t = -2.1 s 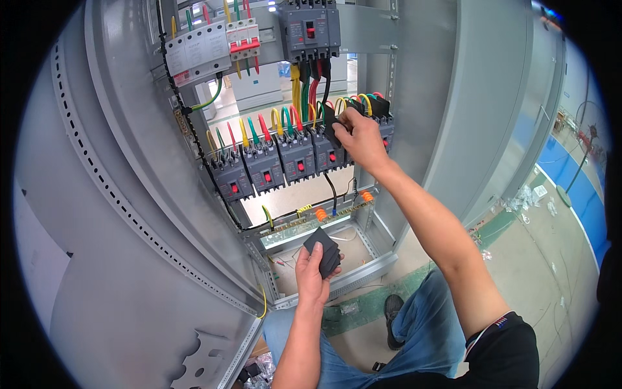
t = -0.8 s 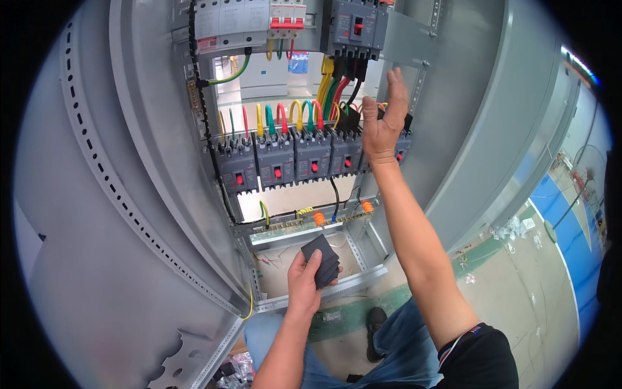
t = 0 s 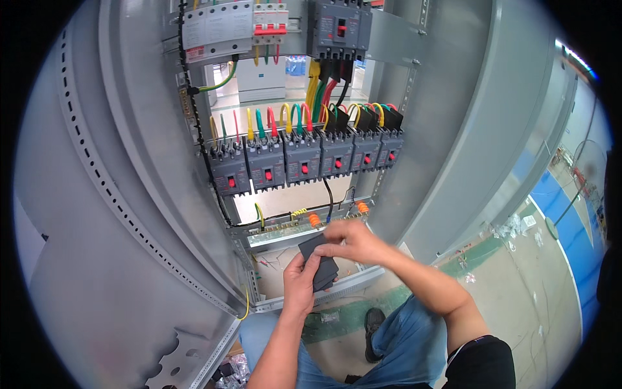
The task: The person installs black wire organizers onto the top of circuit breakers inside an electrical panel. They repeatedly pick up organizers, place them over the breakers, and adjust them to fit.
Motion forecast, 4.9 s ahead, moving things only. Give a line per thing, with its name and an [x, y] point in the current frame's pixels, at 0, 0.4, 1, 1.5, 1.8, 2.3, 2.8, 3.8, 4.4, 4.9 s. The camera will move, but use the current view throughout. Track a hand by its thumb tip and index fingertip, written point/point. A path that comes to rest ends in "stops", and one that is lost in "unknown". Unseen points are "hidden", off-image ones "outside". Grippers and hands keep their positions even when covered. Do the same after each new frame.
stack of black plastic plates: [320, 263] [320, 270] [323, 272] [316, 265] [315, 266] [315, 264] [319, 264] [321, 266] [324, 272] [330, 274]
black plastic plate: hidden [346, 234] [333, 245] [331, 160] [320, 140] [319, 140] [309, 130] hidden [303, 120] [303, 120]
left hand: [316, 253]/[323, 252] [316, 254]/[319, 247] [319, 255]/[319, 252] [307, 250]/[313, 252] [306, 249]/[312, 253] [305, 249]/[312, 252] [309, 248]/[315, 252] [313, 250]/[319, 252] [310, 253]/[320, 256] [331, 258]/[334, 248]
right hand: [322, 250]/[322, 238] [352, 224]/[346, 234] [346, 244]/[340, 243] [330, 162]/[328, 147] [319, 141]/[317, 125] [319, 142]/[317, 126] [307, 132]/[304, 116] [262, 114]/[267, 92] [326, 273]/[320, 250] [347, 236]/[344, 232]

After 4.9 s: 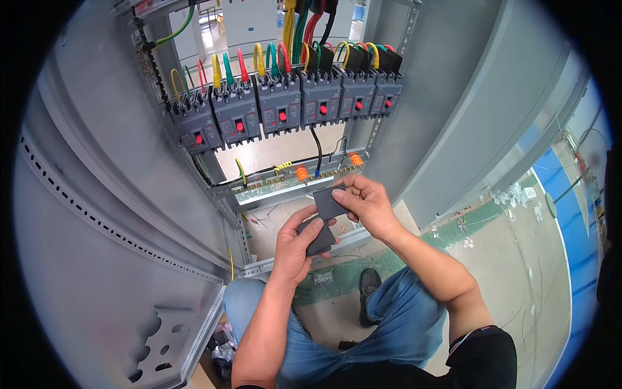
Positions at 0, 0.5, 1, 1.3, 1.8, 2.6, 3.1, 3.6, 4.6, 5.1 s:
stack of black plastic plates: [317, 237] [304, 240] [293, 230] [292, 233] [294, 231] [299, 233] [308, 233] [295, 232] [291, 224] [292, 224]
black plastic plate: [330, 202] [318, 207] [291, 77] [288, 81] [264, 64] stops
black plastic plate: hidden hidden hidden hidden hidden hidden hidden hidden [313, 186] [257, 84]
left hand: [317, 219]/[322, 207] [301, 218]/[309, 218] [283, 209]/[292, 210] [282, 211]/[291, 211] [284, 210]/[293, 211] [291, 211]/[300, 211] [300, 212]/[308, 214] [278, 209]/[293, 211] [288, 212]/[287, 202] [286, 213]/[287, 203]
right hand: [337, 193]/[333, 188] [338, 211]/[321, 198] [293, 84]/[304, 78] [292, 86]/[302, 79] [272, 65]/[295, 34] [228, 64]/[231, 43] [244, 53]/[253, 34] [299, 237]/[287, 201] [323, 191]/[327, 183] [257, 94]/[267, 76]

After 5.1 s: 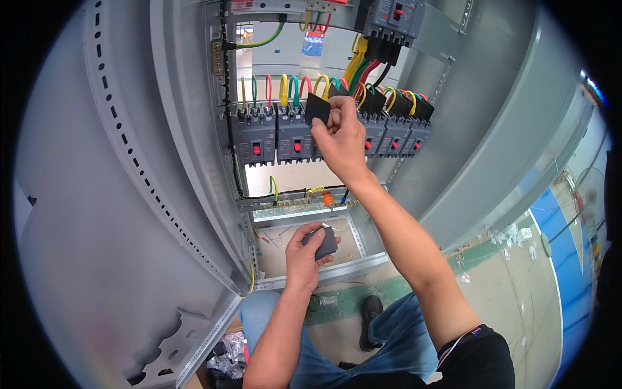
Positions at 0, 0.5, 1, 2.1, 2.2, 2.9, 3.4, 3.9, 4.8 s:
stack of black plastic plates: [324, 242] [324, 243] [323, 244] [318, 247] [323, 249] [328, 248] [320, 249] [310, 238] [311, 239]
black plastic plate: [318, 111] [314, 109] [303, 95] stops
black plastic plate: hidden hidden hidden hidden hidden [345, 227] [343, 230] [326, 129] [296, 100]
left hand: [320, 231]/[320, 223] [322, 232]/[322, 224] [320, 231]/[320, 224] [299, 229]/[313, 224] [304, 230]/[321, 226] [329, 234]/[330, 227] [331, 239]/[331, 236] [297, 225]/[303, 219] [297, 224]/[305, 220]
right hand: [318, 120]/[330, 106] [314, 119]/[324, 107] [292, 103]/[314, 71] [329, 262]/[316, 228] [332, 262]/[321, 229] [350, 230]/[356, 223] [349, 234]/[346, 218] [322, 142]/[336, 151] [290, 111]/[308, 121]

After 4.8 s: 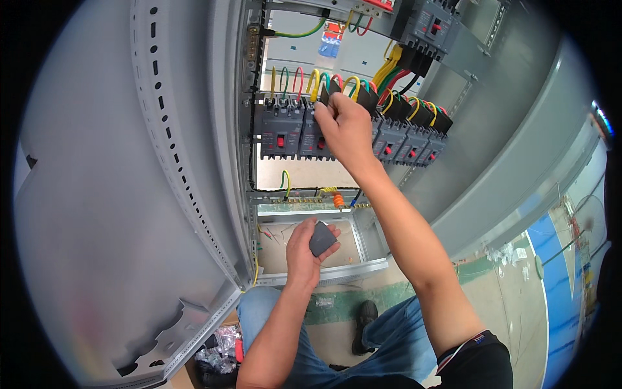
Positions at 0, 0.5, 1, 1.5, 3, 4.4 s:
right hand: [318, 109]/[335, 120] [315, 71]/[331, 50] [313, 87]/[320, 77] [331, 120]/[327, 110] [303, 72]/[318, 44] [318, 119]/[323, 91]

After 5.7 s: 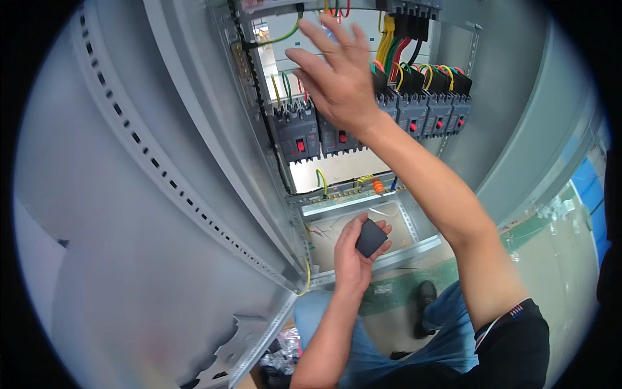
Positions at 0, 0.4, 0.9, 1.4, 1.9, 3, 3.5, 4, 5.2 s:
stack of black plastic plates: [370, 238] [369, 235] [363, 232] [377, 237] [379, 239] [384, 228] stops
black plastic plate: hidden hidden hidden hidden [383, 235] [316, 108] [308, 102] [301, 97] [297, 90]
left hand: [353, 221]/[366, 216] [353, 219]/[366, 213] [343, 218]/[361, 211] [360, 225]/[377, 217] [363, 229]/[377, 218] [375, 219]/[380, 216] stops
right hand: [298, 72]/[293, 56] [321, 67]/[316, 33] [360, 180]/[350, 145] [386, 247]/[381, 219] [393, 245]/[391, 221] [319, 105]/[317, 84] [307, 105]/[301, 82] [287, 101]/[290, 79] [257, 68]/[242, 41]

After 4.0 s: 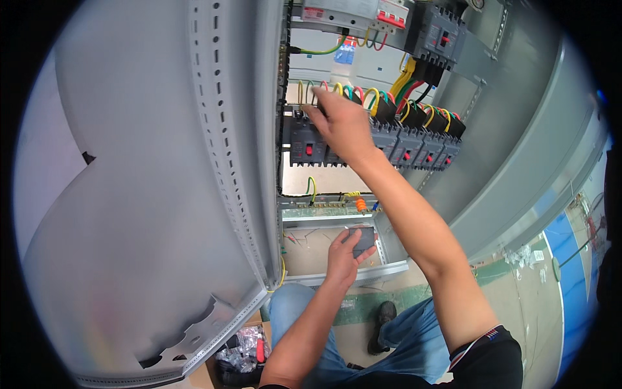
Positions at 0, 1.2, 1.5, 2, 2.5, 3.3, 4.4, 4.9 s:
stack of black plastic plates: [362, 241] [362, 239] [360, 238] [345, 231] [356, 243] [344, 236] stops
black plastic plate: hidden hidden hidden hidden [367, 225] [348, 154] [306, 123] hidden
left hand: [356, 230]/[361, 228] [356, 228]/[362, 226] [351, 226]/[357, 224] [327, 221]/[341, 216] [354, 228]/[355, 228] [333, 219]/[342, 222] stops
right hand: [309, 107]/[317, 89] [296, 71]/[296, 44] [304, 76]/[306, 51] [349, 234]/[345, 213] [373, 221]/[373, 223] [347, 167]/[358, 156] [299, 123]/[300, 97] [291, 87]/[288, 59]

